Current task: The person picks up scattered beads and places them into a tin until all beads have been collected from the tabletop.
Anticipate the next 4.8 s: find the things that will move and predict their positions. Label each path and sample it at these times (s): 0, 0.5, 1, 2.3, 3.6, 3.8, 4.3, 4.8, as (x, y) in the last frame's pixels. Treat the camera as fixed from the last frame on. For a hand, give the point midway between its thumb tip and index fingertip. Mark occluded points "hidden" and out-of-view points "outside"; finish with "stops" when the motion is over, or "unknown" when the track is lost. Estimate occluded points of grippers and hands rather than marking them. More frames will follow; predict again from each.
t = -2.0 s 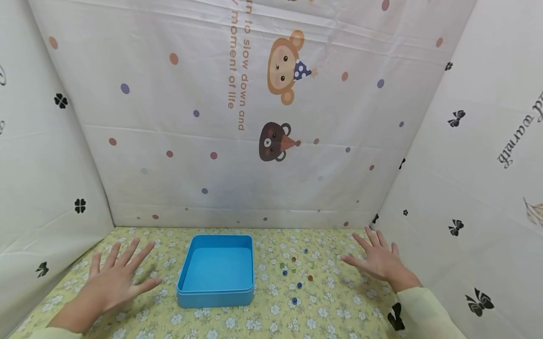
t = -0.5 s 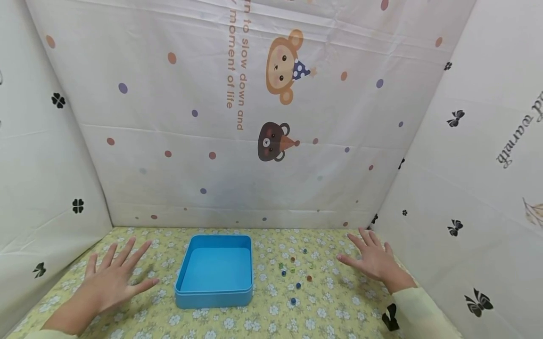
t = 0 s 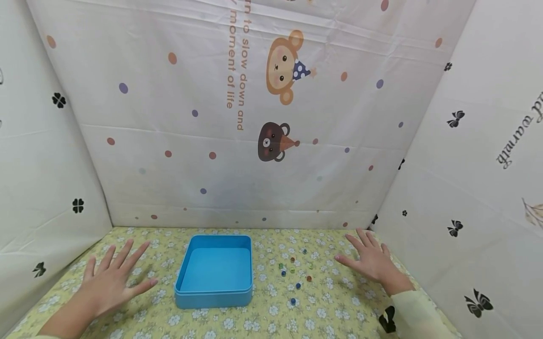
left hand: (149, 261) (149, 260) (149, 255) (174, 260) (185, 277) stops

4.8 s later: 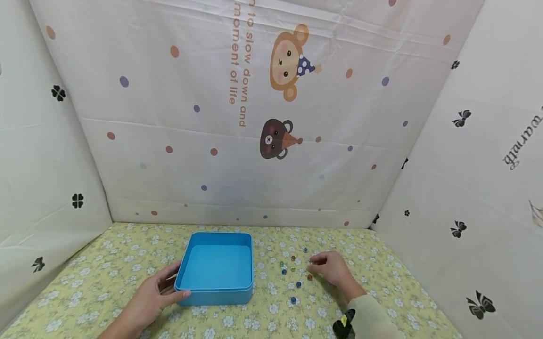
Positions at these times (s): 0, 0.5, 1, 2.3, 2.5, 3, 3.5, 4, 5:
yellow-green glass bead: (311, 263) (311, 263) (311, 263) (310, 263) (309, 264) (305, 262) (298, 263) (290, 264) (275, 260)
right hand: (311, 268) (312, 268) (313, 269) (311, 270) (309, 270) (305, 267) (297, 267) (289, 267) (274, 264)

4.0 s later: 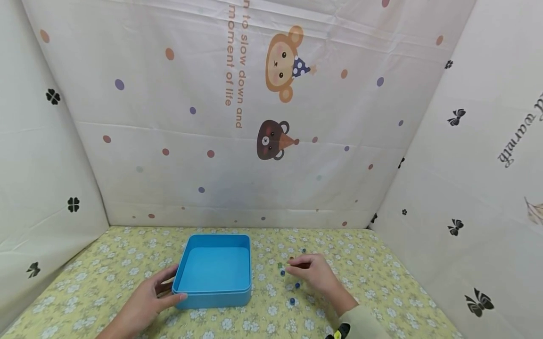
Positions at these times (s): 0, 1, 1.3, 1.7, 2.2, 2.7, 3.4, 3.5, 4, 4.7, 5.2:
yellow-green glass bead: (288, 265) (273, 261) (270, 261) (268, 260) (265, 260) (263, 260) (260, 264) stops
right hand: (288, 268) (272, 265) (270, 265) (267, 263) (265, 263) (263, 265) stops

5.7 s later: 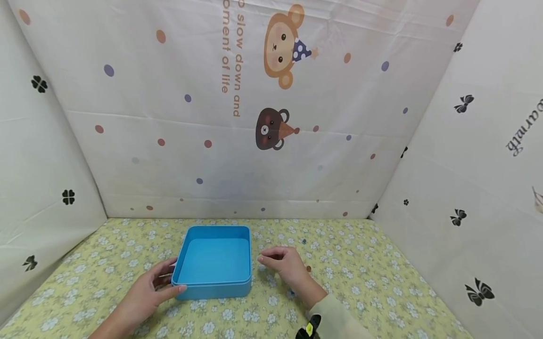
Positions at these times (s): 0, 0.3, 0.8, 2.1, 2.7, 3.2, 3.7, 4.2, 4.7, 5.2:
yellow-green glass bead: (260, 256) (260, 256) (261, 255) (259, 252) (256, 249) (250, 246) (243, 242) (234, 240) (223, 239) (213, 240)
right hand: (260, 259) (261, 258) (261, 258) (259, 256) (256, 252) (252, 248) (243, 245) (234, 242) (222, 243) (211, 243)

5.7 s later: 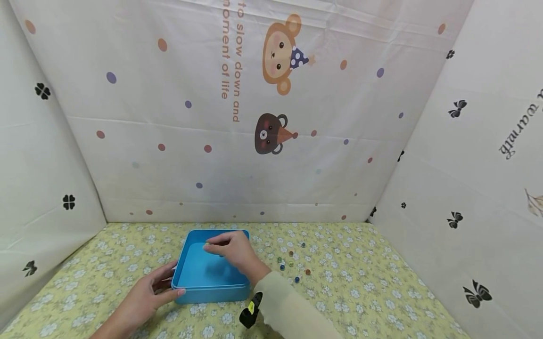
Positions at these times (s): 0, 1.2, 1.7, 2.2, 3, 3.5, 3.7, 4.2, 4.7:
yellow-green glass bead: (205, 245) (195, 251) (196, 255) (198, 257) (196, 264) stops
right hand: (203, 248) (194, 254) (194, 258) (196, 261) (199, 259) (202, 253) (205, 250) (213, 244) (225, 239)

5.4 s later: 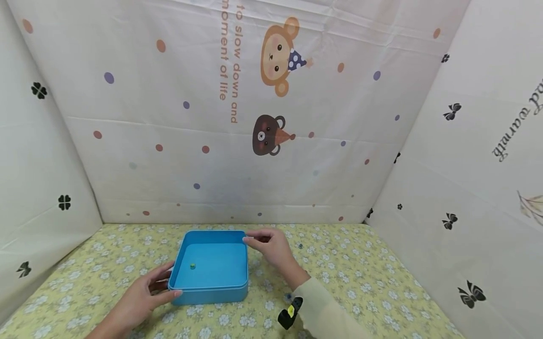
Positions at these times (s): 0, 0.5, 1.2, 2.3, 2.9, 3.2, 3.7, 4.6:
right hand: (245, 240) (255, 242) (260, 246) (267, 249) (273, 254) (274, 259) (275, 265) (276, 269)

